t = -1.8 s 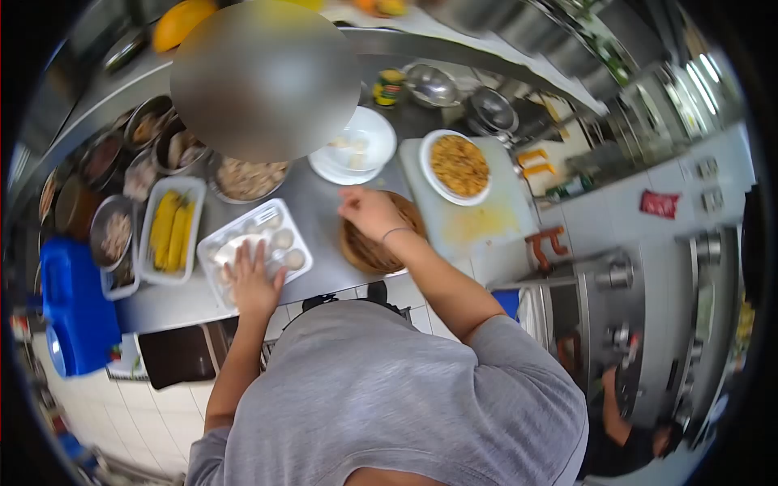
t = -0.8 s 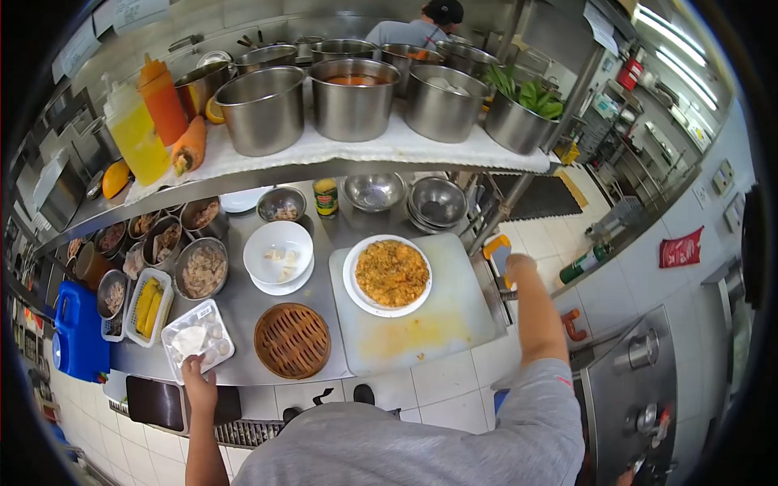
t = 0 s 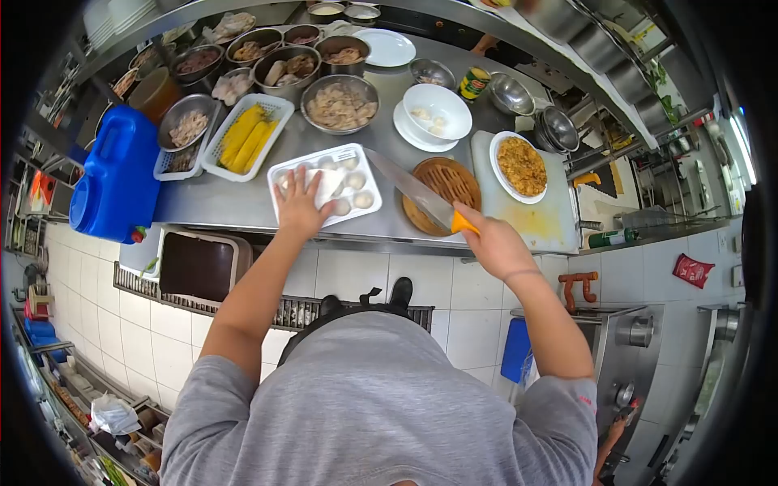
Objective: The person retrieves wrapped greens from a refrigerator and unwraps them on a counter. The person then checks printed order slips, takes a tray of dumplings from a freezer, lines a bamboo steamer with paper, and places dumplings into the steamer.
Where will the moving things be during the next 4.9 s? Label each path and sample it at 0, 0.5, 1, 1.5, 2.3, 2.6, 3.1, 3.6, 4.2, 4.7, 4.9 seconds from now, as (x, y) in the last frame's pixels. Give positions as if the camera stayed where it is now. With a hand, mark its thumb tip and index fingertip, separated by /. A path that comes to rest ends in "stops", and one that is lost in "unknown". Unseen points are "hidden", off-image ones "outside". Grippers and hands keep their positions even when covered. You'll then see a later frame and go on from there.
white plastic dumpling tray: (335, 181) (313, 189) (312, 190) (327, 216) (347, 212) (346, 207) (359, 198) (367, 193) (349, 171) (352, 161) (357, 161)
orange-handled knife: (428, 200) (412, 178) (424, 191) (432, 195) (423, 196) (477, 194) (566, 238) (548, 214) stops
round perforated paper liner: (331, 178) (324, 184) (325, 183) (338, 225) (350, 220) (353, 215) (362, 211) (368, 205) (360, 181) (352, 173) (354, 169)
right hand: (471, 231)/(465, 202) (431, 200)/(422, 173) (434, 204)/(420, 179) (440, 206)/(427, 184) (435, 209)/(419, 187) (501, 219)/(488, 186) (568, 257)/(573, 244) (379, 162)/(376, 159) (364, 158)/(369, 149) (363, 187)/(366, 180) (364, 188)/(367, 181)

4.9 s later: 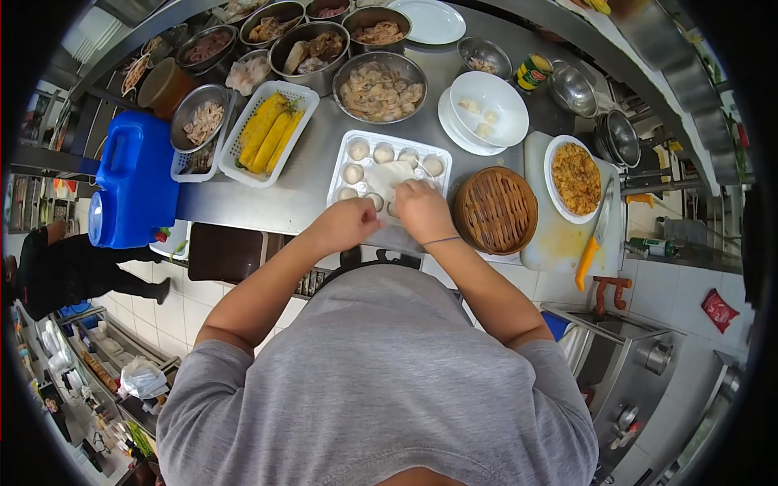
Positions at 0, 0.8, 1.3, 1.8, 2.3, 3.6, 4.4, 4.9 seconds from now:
round perforated paper liner: (388, 181) (437, 231) (516, 192) (532, 213) (535, 208) (504, 210) (496, 206) (496, 206)
left hand: (381, 225)/(372, 217) (378, 228)/(392, 212) (370, 193)/(388, 162) (512, 198)/(505, 192) (499, 196)/(515, 190) (478, 245)/(484, 225) (342, 165)/(329, 181) (348, 156)/(355, 162)
right hand: (398, 204)/(403, 195) (487, 203)/(486, 202) (557, 219)/(561, 202) (549, 229)/(554, 209) (544, 220)/(544, 218) (492, 214)/(504, 185) (376, 153)/(381, 147) (381, 153)/(385, 151)

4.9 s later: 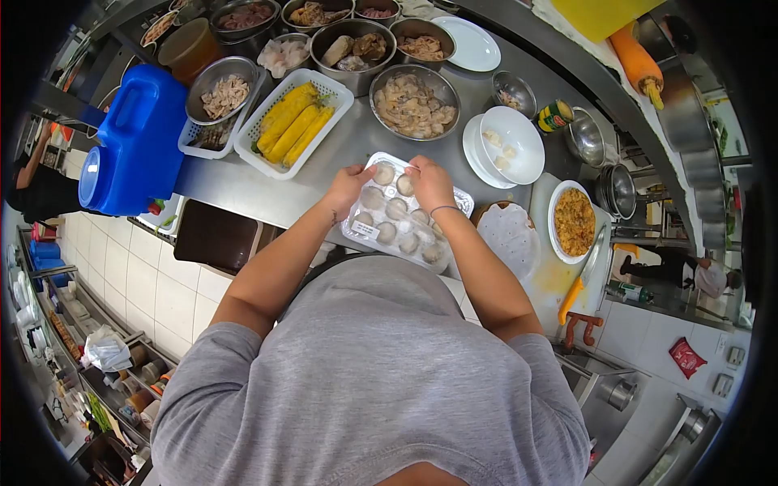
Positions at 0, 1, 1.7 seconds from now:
round white dumpling: (384, 174) (386, 175) (493, 222)
right hand: (408, 169)/(412, 168) (383, 186)/(388, 162) (495, 228)/(505, 214)

